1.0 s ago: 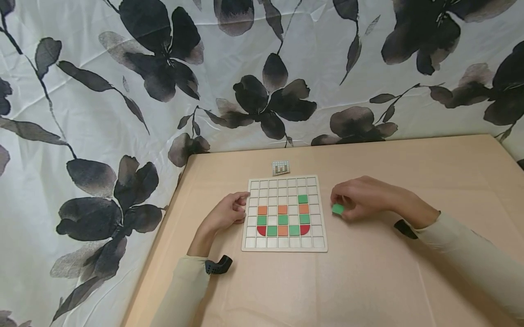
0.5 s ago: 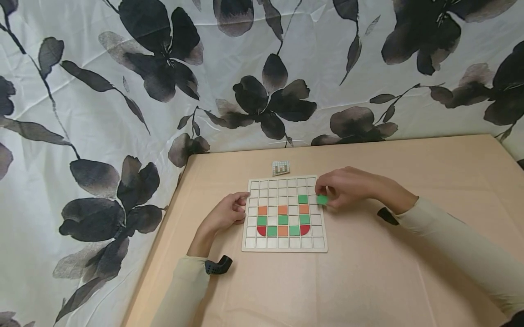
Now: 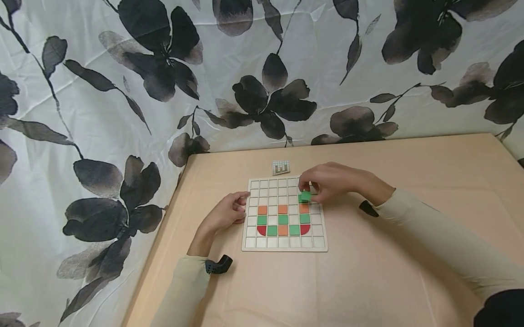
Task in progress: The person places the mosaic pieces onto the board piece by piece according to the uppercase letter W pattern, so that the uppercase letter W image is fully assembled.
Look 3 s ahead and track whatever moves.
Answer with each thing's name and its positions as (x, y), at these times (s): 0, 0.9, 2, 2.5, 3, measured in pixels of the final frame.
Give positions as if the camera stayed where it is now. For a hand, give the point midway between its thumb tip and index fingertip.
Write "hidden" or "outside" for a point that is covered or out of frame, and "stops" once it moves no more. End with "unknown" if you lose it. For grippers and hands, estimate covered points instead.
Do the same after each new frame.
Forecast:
green square mosaic tile: (305, 196) (284, 196) (267, 199) (263, 202) (262, 202)
right hand: (305, 197) (284, 196) (267, 199) (262, 202) (262, 202)

